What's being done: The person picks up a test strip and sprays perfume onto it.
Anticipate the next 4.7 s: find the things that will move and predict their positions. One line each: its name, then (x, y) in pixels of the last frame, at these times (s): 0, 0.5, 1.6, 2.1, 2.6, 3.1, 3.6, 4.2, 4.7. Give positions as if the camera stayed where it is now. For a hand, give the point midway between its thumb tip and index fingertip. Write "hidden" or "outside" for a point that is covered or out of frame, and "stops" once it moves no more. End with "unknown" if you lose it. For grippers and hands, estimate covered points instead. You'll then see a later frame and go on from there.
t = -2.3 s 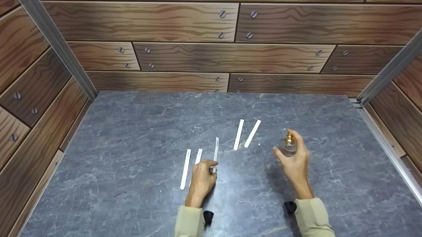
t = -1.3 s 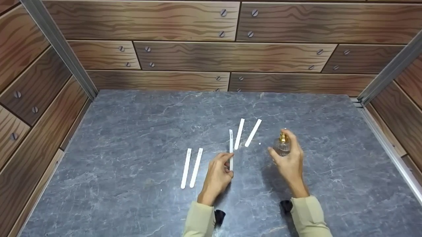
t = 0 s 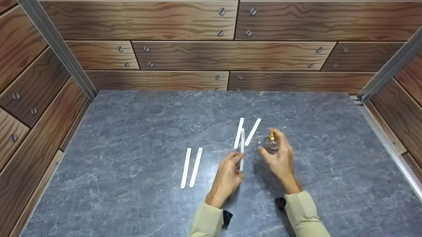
glass perfume bottle with gold sprayer: (271, 143) (273, 143) (282, 143) stops
white paper test strip: (242, 149) (242, 149) (234, 146) (230, 139) (227, 131) stops
left hand: (247, 164) (246, 164) (239, 160) (237, 155) (233, 146) (232, 143) (227, 141) (220, 149) (212, 153)
right hand: (269, 141) (271, 140) (279, 139) stops

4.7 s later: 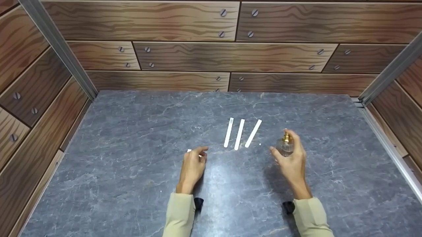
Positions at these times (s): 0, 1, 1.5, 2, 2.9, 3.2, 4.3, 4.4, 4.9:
white paper test strip: (197, 165) (197, 165) (197, 165) (197, 167) (203, 167) (203, 166) (204, 156) (207, 156) (218, 156)
left hand: (212, 155) (205, 160) (201, 164) (202, 170) (202, 176) (201, 178) (210, 169) (212, 169) (221, 169)

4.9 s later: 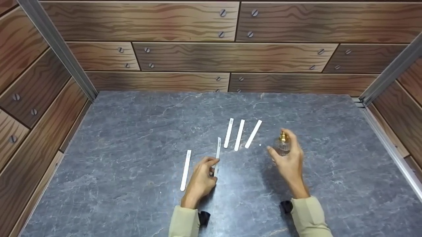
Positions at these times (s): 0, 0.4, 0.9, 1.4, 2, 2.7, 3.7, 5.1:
glass perfume bottle with gold sprayer: (282, 145) (280, 146) (275, 145) (271, 146) (275, 145) (280, 145) stops
white paper test strip: (218, 157) (225, 155) (233, 154) (237, 153) (236, 153) (231, 150) (221, 135) (224, 132)
left hand: (221, 170) (229, 168) (238, 167) (241, 166) (241, 166) (237, 164) (226, 151) (216, 150)
right hand: (279, 141) (277, 141) (273, 142) (270, 145) (272, 143) (277, 141) (278, 143) (280, 143)

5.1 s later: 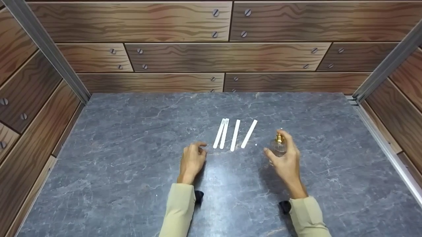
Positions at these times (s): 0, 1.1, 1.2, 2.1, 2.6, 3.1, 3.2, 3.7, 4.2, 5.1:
glass perfume bottle with gold sprayer: (278, 145) (282, 145) (281, 146) (284, 146) (284, 146) (284, 145) (285, 146) (284, 146) (287, 146) (280, 146)
white paper test strip: (182, 170) (182, 170) (182, 170) (184, 170) (191, 172) (195, 171) (196, 165) (201, 157) (209, 152) (227, 152)
left hand: (212, 151) (192, 164) (191, 166) (188, 174) (190, 179) (197, 180) (198, 178) (204, 169) (213, 164) (230, 164)
right hand: (276, 143) (278, 142) (278, 143) (280, 143) (280, 143) (280, 142) (281, 142) (280, 143) (284, 142) (277, 143)

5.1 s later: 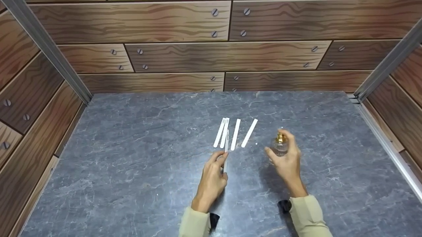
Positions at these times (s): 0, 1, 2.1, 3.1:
white paper test strip: (226, 151) (225, 150) (213, 134) (211, 131)
left hand: (230, 163) (229, 162) (219, 148) (210, 145)

